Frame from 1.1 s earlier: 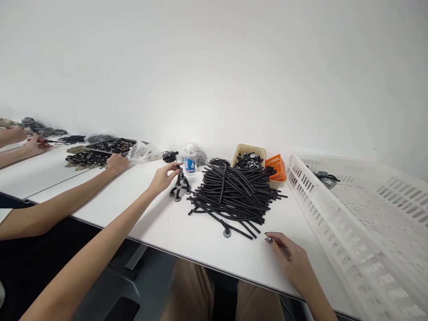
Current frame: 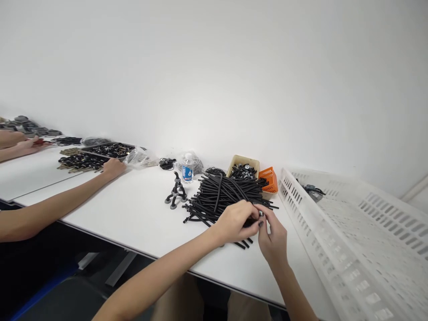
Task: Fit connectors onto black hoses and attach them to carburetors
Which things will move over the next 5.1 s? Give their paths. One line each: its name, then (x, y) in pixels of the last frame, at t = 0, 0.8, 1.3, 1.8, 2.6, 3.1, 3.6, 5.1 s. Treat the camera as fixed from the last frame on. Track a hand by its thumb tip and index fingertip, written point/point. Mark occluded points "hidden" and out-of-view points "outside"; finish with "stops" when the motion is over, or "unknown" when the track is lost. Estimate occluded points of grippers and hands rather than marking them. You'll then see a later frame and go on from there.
small metal connector: (261, 216) (243, 208) (241, 205) stops
left hand: (258, 223)/(256, 222) (241, 205)/(240, 206) stops
right hand: (261, 217)/(254, 208) (241, 206)/(237, 194) stops

